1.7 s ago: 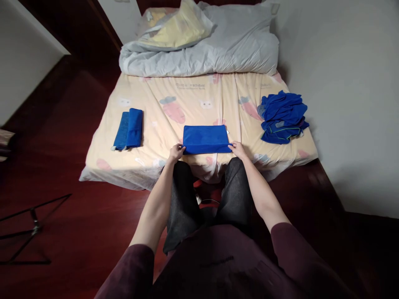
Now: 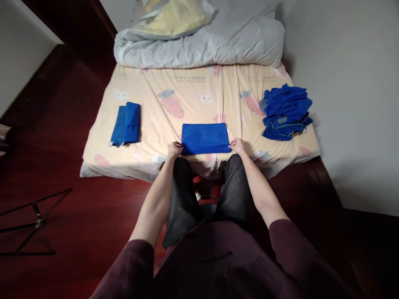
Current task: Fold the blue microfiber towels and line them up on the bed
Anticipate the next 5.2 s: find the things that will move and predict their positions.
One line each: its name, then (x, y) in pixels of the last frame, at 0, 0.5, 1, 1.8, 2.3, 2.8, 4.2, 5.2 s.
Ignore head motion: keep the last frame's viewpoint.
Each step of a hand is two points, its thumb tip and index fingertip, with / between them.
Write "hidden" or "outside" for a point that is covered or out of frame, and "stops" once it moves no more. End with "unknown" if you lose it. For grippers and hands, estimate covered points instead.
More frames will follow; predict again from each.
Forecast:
left hand: (184, 149)/(183, 146) (190, 153)/(191, 147) (185, 153)/(190, 145) (185, 147)/(185, 143) (184, 151)/(184, 145) (184, 146)/(182, 144) (182, 147)/(182, 145) (186, 152)/(193, 142)
right hand: (228, 147)/(230, 145) (225, 150)/(222, 146) (228, 150)/(221, 145) (227, 146)/(225, 141) (227, 146)/(226, 143) (227, 142)/(228, 142) (227, 144)/(227, 141) (225, 149)/(219, 142)

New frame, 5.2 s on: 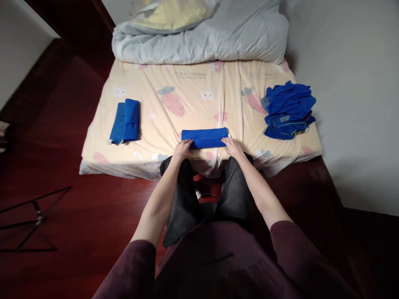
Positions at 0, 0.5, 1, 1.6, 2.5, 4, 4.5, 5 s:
blue microfiber towel: (205, 138) (205, 139) (206, 142) (208, 146) (207, 146) (206, 146) (206, 145) (210, 140)
left hand: (187, 151)/(193, 140) (185, 149)/(191, 141) (185, 146)/(185, 140) (183, 143)/(184, 143) (185, 145)/(183, 143) (204, 151)/(203, 151) (195, 139)/(194, 139) (202, 132)/(197, 129)

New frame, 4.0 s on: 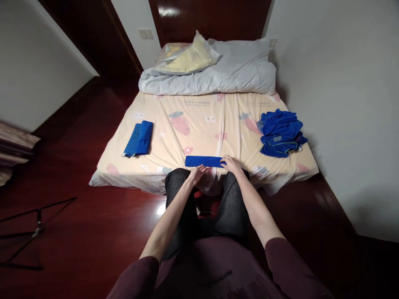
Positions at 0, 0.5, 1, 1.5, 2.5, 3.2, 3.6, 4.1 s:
blue microfiber towel: (206, 161) (206, 160) (210, 156) (197, 151) (125, 136) (127, 138) stops
left hand: (204, 165)/(203, 165) (197, 155)/(196, 155) (203, 148)/(199, 146) (198, 147)/(194, 133) (139, 153)/(132, 149) (142, 155)/(134, 149) (142, 155)/(136, 151) (142, 156)/(136, 153)
right hand: (221, 165)/(219, 163) (219, 164)/(219, 165) (223, 151)/(220, 150) (184, 144)/(190, 141) (96, 138)/(111, 130) (109, 141)/(119, 137) (109, 142)/(119, 137) unknown

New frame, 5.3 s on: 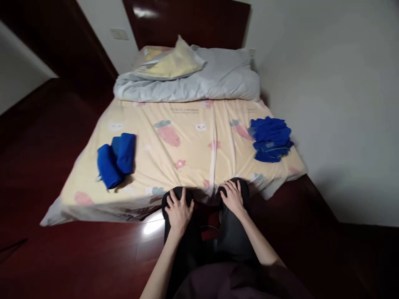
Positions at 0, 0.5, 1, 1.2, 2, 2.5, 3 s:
blue microfiber towel: (271, 132) (271, 132) (271, 132) (270, 134) (206, 182) (210, 187) (210, 193)
left hand: (191, 199)/(183, 188) (191, 189)/(183, 184) (190, 187)/(183, 185) (190, 187)/(184, 185) (191, 201)/(193, 195) (226, 237)/(231, 234) (209, 233)/(215, 228)
right hand: (222, 192)/(220, 188) (249, 164)/(248, 160) (262, 137)/(263, 132) (271, 124)/(271, 118) (226, 220)/(223, 207) (230, 224)/(222, 226) (230, 239)/(229, 239)

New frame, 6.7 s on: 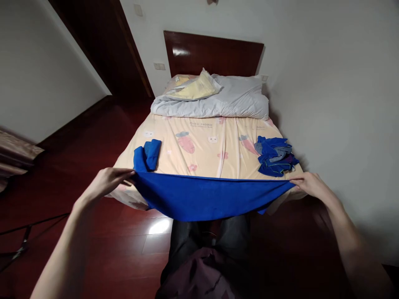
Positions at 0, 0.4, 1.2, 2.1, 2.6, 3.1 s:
blue microfiber towel: (209, 196) (209, 152) (211, 164) (210, 168) stops
left hand: (136, 172)/(137, 174) (152, 135)/(151, 135) (170, 179)/(173, 176) (187, 173)/(188, 166) (185, 174)/(186, 167) (183, 172)/(180, 165)

